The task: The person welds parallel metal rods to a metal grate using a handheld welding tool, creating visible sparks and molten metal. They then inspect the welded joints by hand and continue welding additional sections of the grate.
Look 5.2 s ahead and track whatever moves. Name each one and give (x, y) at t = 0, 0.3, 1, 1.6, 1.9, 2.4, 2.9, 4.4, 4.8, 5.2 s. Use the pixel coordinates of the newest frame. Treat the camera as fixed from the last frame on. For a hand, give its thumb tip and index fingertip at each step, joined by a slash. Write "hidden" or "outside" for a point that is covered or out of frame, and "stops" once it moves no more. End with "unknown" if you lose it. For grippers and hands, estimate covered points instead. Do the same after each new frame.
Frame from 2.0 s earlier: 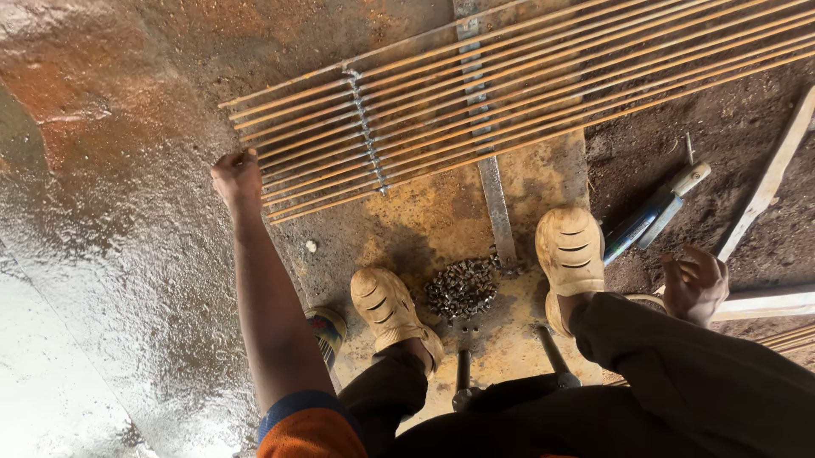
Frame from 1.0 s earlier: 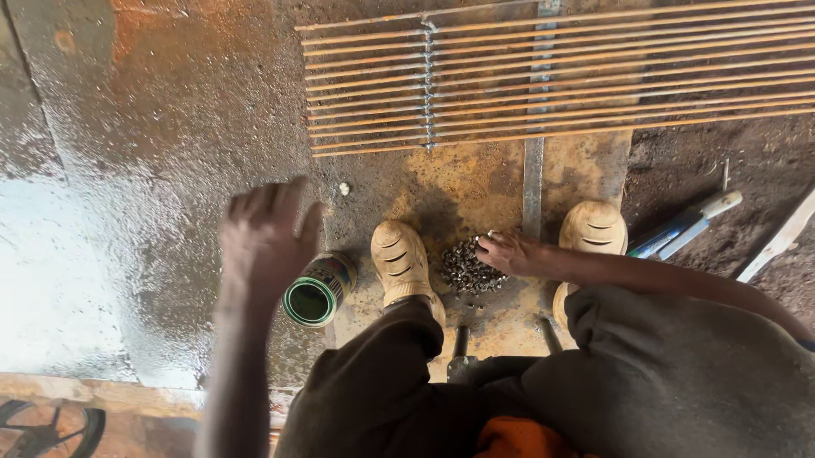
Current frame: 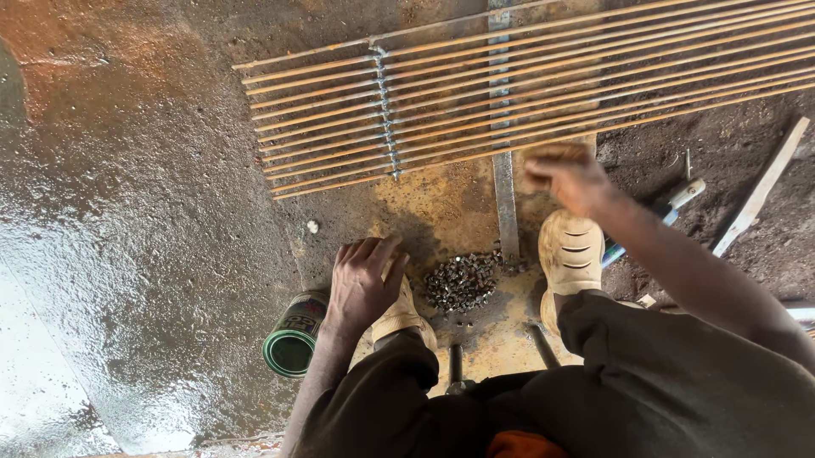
small metal spacer piece: (528, 169) (535, 120) (531, 110) hidden hidden hidden hidden (533, 198) (534, 197) (540, 157)
left hand: (403, 257)/(397, 235) (407, 258)/(402, 239) (413, 261)/(410, 243) (417, 258)/(414, 236) (416, 257)/(413, 237) (406, 247)/(402, 235) (390, 237)/(382, 224) (266, 139)/(270, 134) (266, 130)/(265, 125) (257, 130)/(246, 124)
right hand: (527, 163)/(524, 159) (541, 118)/(541, 111) (533, 99)/(533, 105) (489, 218)/(518, 216) (495, 219)/(524, 217) (494, 226)/(525, 202) (499, 223)/(526, 212) (540, 199)/(534, 197) (540, 201)/(536, 195) (541, 153)/(541, 154)

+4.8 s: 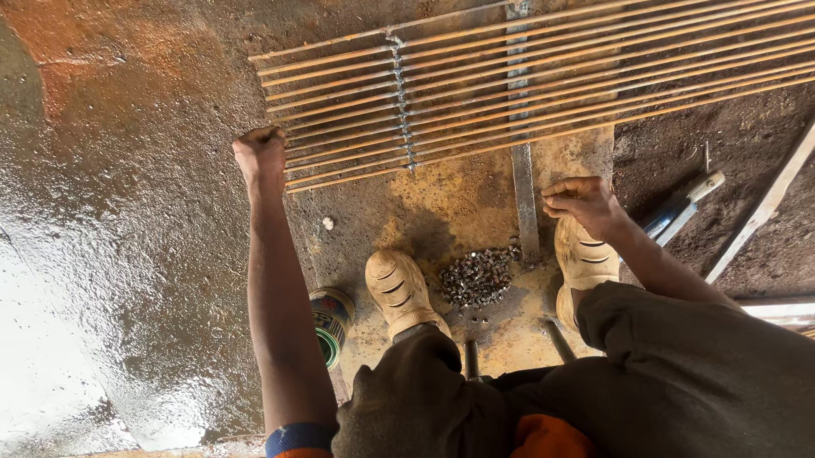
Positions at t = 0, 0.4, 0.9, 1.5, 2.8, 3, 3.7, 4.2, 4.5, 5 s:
small white cigarette-like stick: hidden hidden hidden hidden hidden hidden (504, 25) (542, 27) hidden hidden
small metal spacer piece: (544, 197) (550, 157) (514, 36) hidden hidden hidden hidden hidden hidden hidden
left hand: (280, 134)/(279, 129) (272, 134)/(261, 128) (276, 185)/(272, 183) (285, 190)/(277, 183) (350, 193)/(346, 185) (361, 189)/(359, 182) (464, 92)/(478, 41) (477, 80)/(475, 61) (477, 61)/(481, 53) (474, 77)/(480, 42)
right hand: (550, 201)/(546, 195) (550, 153)/(551, 154) (518, 29)/(516, 33) (515, 33)/(510, 36) (505, 224)/(507, 225) (507, 179)/(503, 180) (513, 31)/(508, 37) (509, 33)/(504, 44) (515, 54)/(504, 49) (498, 222)/(498, 212)

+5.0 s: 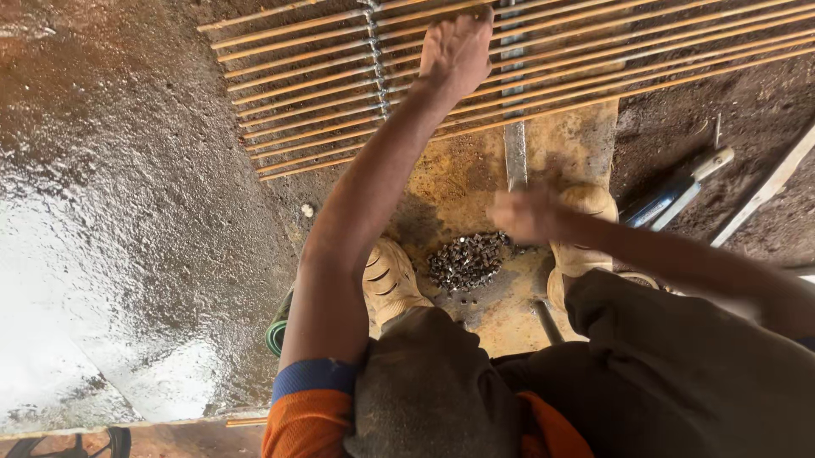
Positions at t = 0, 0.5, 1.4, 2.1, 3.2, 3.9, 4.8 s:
small white cigarette-like stick: hidden hidden hidden outside (496, 208) hidden hidden
left hand: (473, 50)/(481, 6) (476, 64)/(480, 15) (480, 75)/(478, 34) (478, 56)/(480, 38) (477, 67)/(482, 35) (477, 75)/(476, 53) (479, 68)/(479, 46)
right hand: (498, 214)/(498, 203) (507, 236)/(505, 233) (540, 34)/(535, 23) (521, 9)/(509, 15) (497, 229)/(494, 227) (496, 238)/(496, 235) (527, 24)/(519, 28)

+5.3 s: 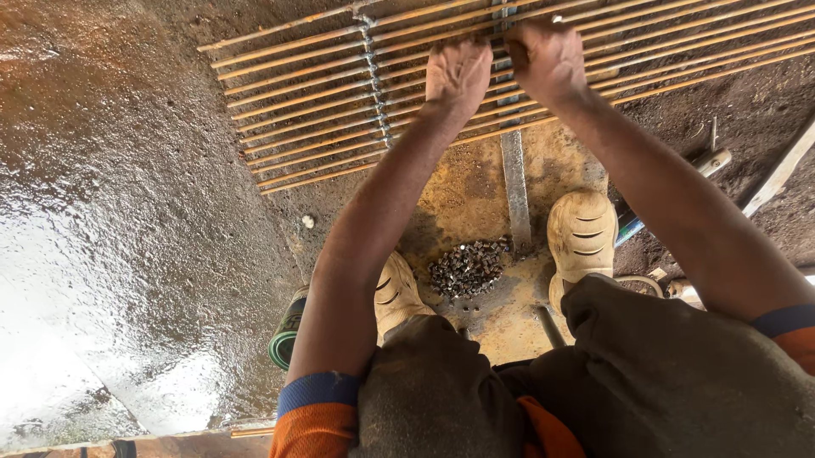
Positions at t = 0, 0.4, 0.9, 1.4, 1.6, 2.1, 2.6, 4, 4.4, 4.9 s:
small white cigarette-like stick: (556, 19) (556, 21) (598, 62) (501, 214) (489, 223) (521, 193) (556, 78) (554, 38) (542, 49) (495, 214)
right hand: (516, 36)/(505, 39) (520, 35)/(508, 39) (549, 67)/(538, 73) (482, 238)/(471, 233) (484, 244)/(471, 237) (491, 197)/(491, 195) (543, 61)/(530, 75) (520, 48)/(501, 52) (519, 57)/(504, 52) (485, 242)/(483, 231)

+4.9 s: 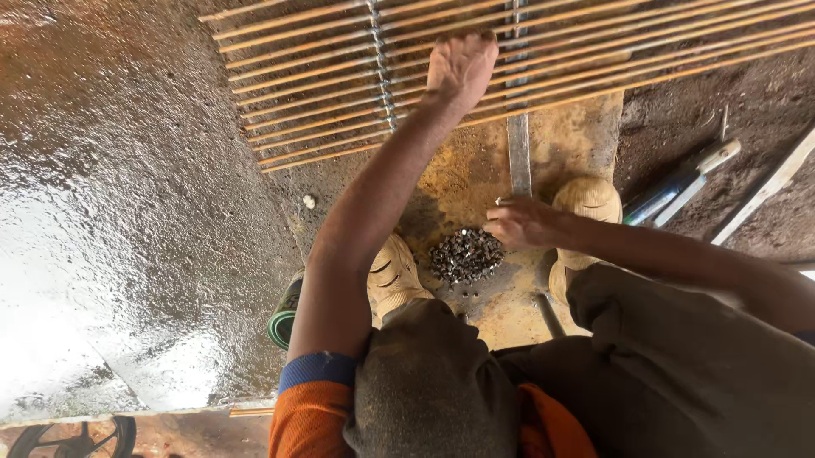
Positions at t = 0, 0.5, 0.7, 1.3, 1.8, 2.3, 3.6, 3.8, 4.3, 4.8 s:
small white cigarette-like stick: (500, 201) (494, 206) (502, 186) (530, 111) (563, 24) (565, 31) hidden hidden hidden hidden
left hand: (481, 52)/(478, 54) (476, 53)/(472, 49) (474, 62)/(479, 40) (478, 73)/(478, 64) (477, 77)/(479, 57) (477, 85)/(477, 65) (335, 307)/(336, 303) (337, 301)/(337, 294) (308, 265)/(304, 244) (359, 234)/(369, 229)
right hand: (489, 230)/(488, 219) (500, 232)/(488, 227) (493, 196)/(490, 194) (526, 28)/(515, 27) (531, 34)/(516, 42) (524, 67)/(525, 63) (476, 342)/(473, 330) (484, 320)/(475, 309) (659, 191)/(630, 171) (623, 172)/(623, 162)

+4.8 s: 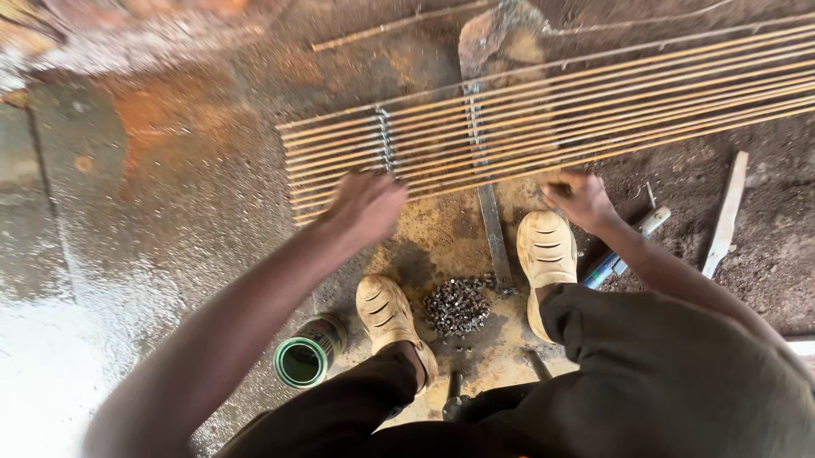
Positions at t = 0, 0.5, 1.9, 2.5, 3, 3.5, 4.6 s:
left hand: (374, 209)/(380, 210) (472, 177)/(464, 138) (467, 162)/(467, 174) (459, 170)/(459, 167) (464, 190)/(457, 190) (466, 180)/(466, 193) (468, 188)/(465, 197)
right hand: (543, 188)/(543, 185) (489, 145)/(511, 141) (492, 242)/(496, 246) (489, 262)/(490, 260) (505, 187)/(504, 180) (510, 161)/(499, 150) (477, 169)/(476, 167)

